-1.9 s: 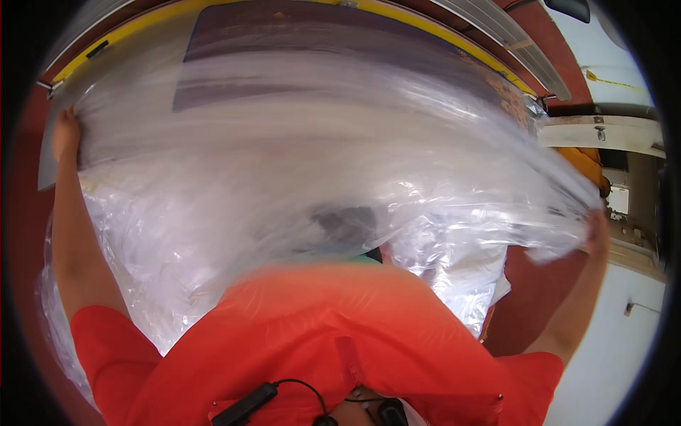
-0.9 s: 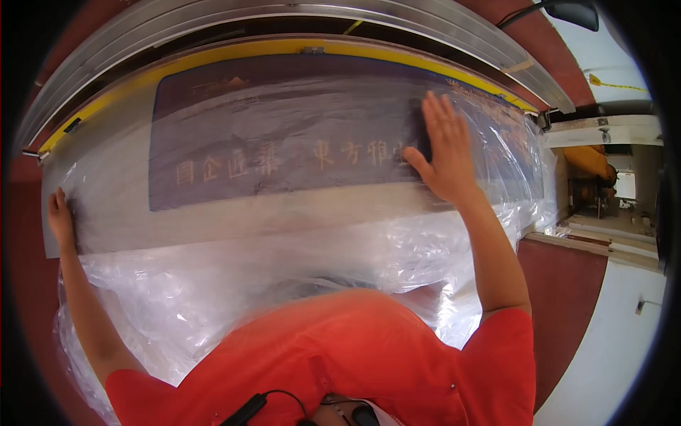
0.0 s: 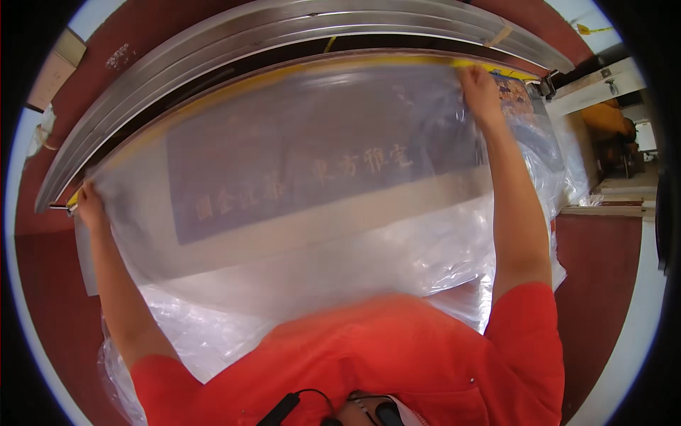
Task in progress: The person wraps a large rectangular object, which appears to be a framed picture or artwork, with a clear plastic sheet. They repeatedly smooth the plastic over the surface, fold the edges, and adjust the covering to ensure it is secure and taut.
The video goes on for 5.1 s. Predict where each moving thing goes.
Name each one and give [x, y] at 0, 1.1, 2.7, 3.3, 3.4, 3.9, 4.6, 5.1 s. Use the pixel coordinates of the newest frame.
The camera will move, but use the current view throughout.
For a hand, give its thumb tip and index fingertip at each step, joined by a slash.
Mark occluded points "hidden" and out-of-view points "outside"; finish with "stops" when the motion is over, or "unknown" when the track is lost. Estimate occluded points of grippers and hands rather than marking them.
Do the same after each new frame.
clear plastic sheet: [303, 183] [291, 188] [280, 231] [257, 237] [254, 226] [262, 207] [222, 237] [247, 239]
left hand: [82, 190]/[87, 192] [77, 187]/[79, 187] [107, 250]/[107, 259] [74, 264]/[77, 258] [76, 233]/[79, 230] [103, 155]/[108, 166] [109, 327]/[106, 327] [244, 282]/[245, 275]
right hand: [455, 63]/[456, 71] [404, 69]/[407, 75] [380, 134]/[396, 93] [406, 63]/[411, 68] [426, 66]/[426, 75] [440, 50]/[439, 64] [439, 44]/[435, 58] [495, 144]/[487, 144]

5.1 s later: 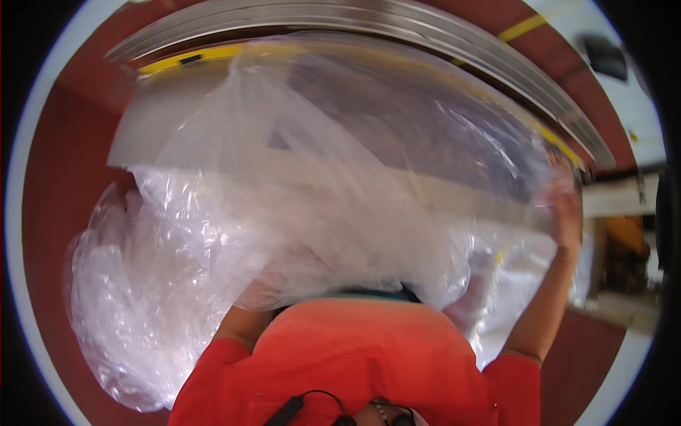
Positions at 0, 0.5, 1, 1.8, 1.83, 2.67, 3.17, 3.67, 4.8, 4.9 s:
clear plastic sheet: [325, 181] [298, 189] hidden hidden hidden hidden hidden hidden hidden hidden
clear plastic sheet: hidden hidden [509, 302] [495, 305] [496, 306] [480, 303] [446, 228] [355, 188] [403, 203] [403, 203]
left hand: [280, 227]/[279, 223] [201, 224]/[199, 220] [104, 255]/[98, 254] [412, 104]/[413, 87] [410, 104]/[410, 87] [364, 287]/[368, 282] [124, 101]/[123, 90] [99, 97]/[92, 81] [315, 133]/[327, 99] [305, 120]/[316, 92]
right hand: [554, 194]/[547, 193] [446, 275]/[439, 269] [483, 289]/[494, 289] [477, 285]/[476, 287] [474, 285]/[473, 286] [542, 314]/[544, 308] [531, 203]/[542, 181] [545, 185]/[555, 170] [568, 261]/[571, 256] [546, 308]/[551, 309]

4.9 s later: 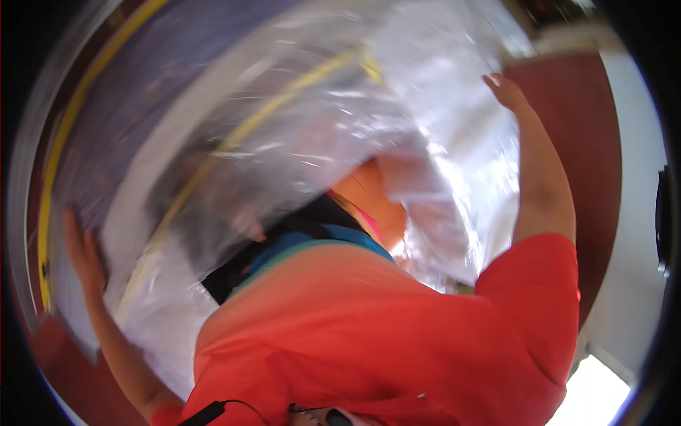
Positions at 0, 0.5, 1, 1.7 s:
clear plastic sheet: [452, 138] [467, 179] [467, 169] [116, 232]
left hand: [86, 229]/[72, 208] [61, 207]/[59, 200] [97, 138]/[91, 112] [61, 380]/[52, 364]
right hand: [483, 81]/[492, 78] [460, 213]/[462, 200] [445, 178]/[448, 182] outside

